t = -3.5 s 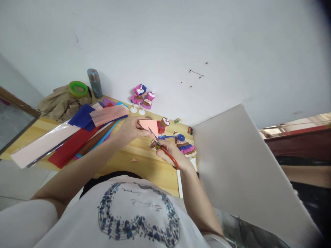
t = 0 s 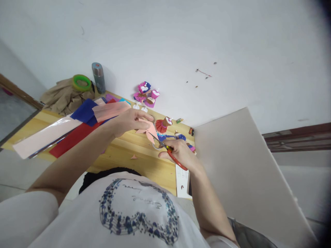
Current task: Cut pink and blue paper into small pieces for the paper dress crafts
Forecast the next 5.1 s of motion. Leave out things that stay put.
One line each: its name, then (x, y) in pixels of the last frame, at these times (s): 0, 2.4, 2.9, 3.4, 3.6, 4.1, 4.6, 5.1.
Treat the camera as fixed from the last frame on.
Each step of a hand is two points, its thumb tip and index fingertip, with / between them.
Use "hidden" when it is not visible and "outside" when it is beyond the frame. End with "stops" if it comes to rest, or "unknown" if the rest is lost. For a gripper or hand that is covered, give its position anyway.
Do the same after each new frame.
small piece of pale pink paper: (149, 130) (149, 118) (147, 119) (147, 122) (144, 122) (143, 123) (145, 124) (146, 125)
left hand: (149, 127)/(153, 121) (150, 123)/(150, 119) (149, 124)/(147, 121) (147, 126)/(147, 127) (147, 126)/(149, 126) (145, 127)/(147, 128) (147, 129)/(151, 124) (150, 129)/(151, 124)

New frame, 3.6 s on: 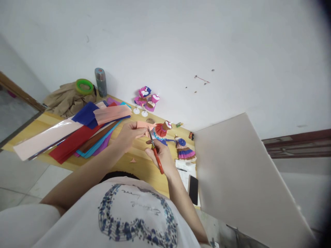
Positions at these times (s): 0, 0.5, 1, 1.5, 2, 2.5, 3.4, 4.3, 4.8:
left hand: (148, 130)/(149, 130) (145, 131)/(147, 132) (148, 133)/(151, 128) (150, 134)/(151, 129) (152, 133)/(152, 131) (152, 132)/(146, 138) (151, 133)/(146, 139) (148, 134)/(147, 139) (146, 134)/(145, 137)
right hand: (145, 149)/(146, 145) (145, 150)/(149, 141) (149, 145)/(153, 135) (147, 145)/(152, 137) (147, 144)/(151, 139) (148, 145)/(150, 142) (147, 148)/(150, 147) (148, 149)/(149, 150) (148, 150)/(149, 151)

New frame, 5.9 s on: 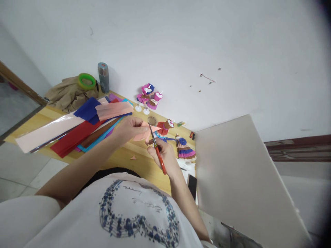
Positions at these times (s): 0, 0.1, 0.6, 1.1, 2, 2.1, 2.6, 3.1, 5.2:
scissors with red and yellow handles: (157, 147) (157, 148) (158, 149) (158, 149) (158, 148) (157, 148) (158, 149) (157, 149) (171, 138)
small piece of pale pink paper: (146, 132) (146, 132) (146, 133) (145, 132) (145, 132) (145, 132) (144, 135) (144, 136) (154, 129)
left hand: (150, 130)/(145, 137) (150, 130)/(144, 137) (151, 131)/(142, 136) (151, 130)/(141, 136) (151, 129)/(145, 135) (151, 130)/(145, 136) (150, 133)/(144, 140) (149, 134)/(145, 141) (139, 123)/(138, 121)
right hand: (147, 147)/(147, 146) (147, 147)/(148, 148) (149, 148)/(150, 152) (147, 148)/(150, 153) (149, 149)/(150, 152) (148, 149)/(150, 151) (148, 148)/(151, 152) (148, 150)/(152, 153) (164, 131)/(163, 136)

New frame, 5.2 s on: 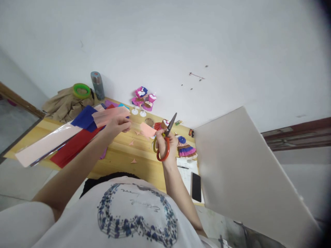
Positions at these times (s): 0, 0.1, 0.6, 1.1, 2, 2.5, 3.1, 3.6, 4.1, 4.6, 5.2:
scissors with red and yellow handles: (165, 137) (166, 137) (163, 140) (162, 139) (155, 150) (154, 149) (153, 147) stops
small piece of pale pink paper: (148, 130) (149, 128) (149, 126) (147, 126) (148, 124) stops
left hand: (133, 126)/(133, 125) (135, 135)/(135, 132) (150, 134)/(146, 135) (149, 133)/(143, 136) (147, 132)/(137, 132) (146, 131)/(138, 131) (145, 130)/(142, 132) (146, 131)/(140, 133) (145, 131)/(136, 129) (144, 128)/(137, 129) (146, 131)/(137, 126)
right hand: (157, 131)/(157, 136) (159, 129)/(159, 134) (158, 129)/(157, 142) (155, 129)/(155, 143) (150, 153)/(142, 146) (148, 149)/(142, 147) (149, 147)/(142, 148) stops

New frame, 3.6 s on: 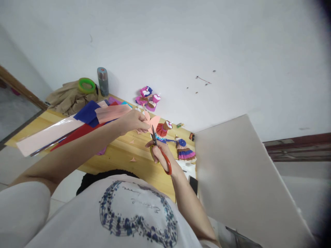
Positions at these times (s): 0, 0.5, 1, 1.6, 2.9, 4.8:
left hand: (151, 130)/(145, 131) (150, 130)/(141, 128) (150, 127)/(142, 127) (151, 130)/(142, 124) (150, 129)/(142, 123) (150, 129)/(139, 123)

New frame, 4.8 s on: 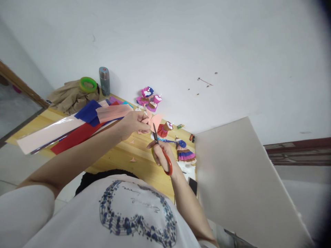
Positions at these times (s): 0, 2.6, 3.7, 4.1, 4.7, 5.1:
small piece of pale pink paper: (154, 121) (157, 123) (160, 124) (161, 124) (160, 126) (161, 127)
left hand: (151, 130)/(140, 124) (153, 127)/(149, 124) (156, 128)/(149, 127) (155, 129)/(150, 126) (156, 131)/(150, 127) (155, 132)/(155, 128)
right hand: (154, 144)/(147, 150) (152, 146)/(151, 155) (153, 144)/(149, 153) (154, 146)/(151, 154) (154, 147)/(155, 157) (153, 148)/(152, 156)

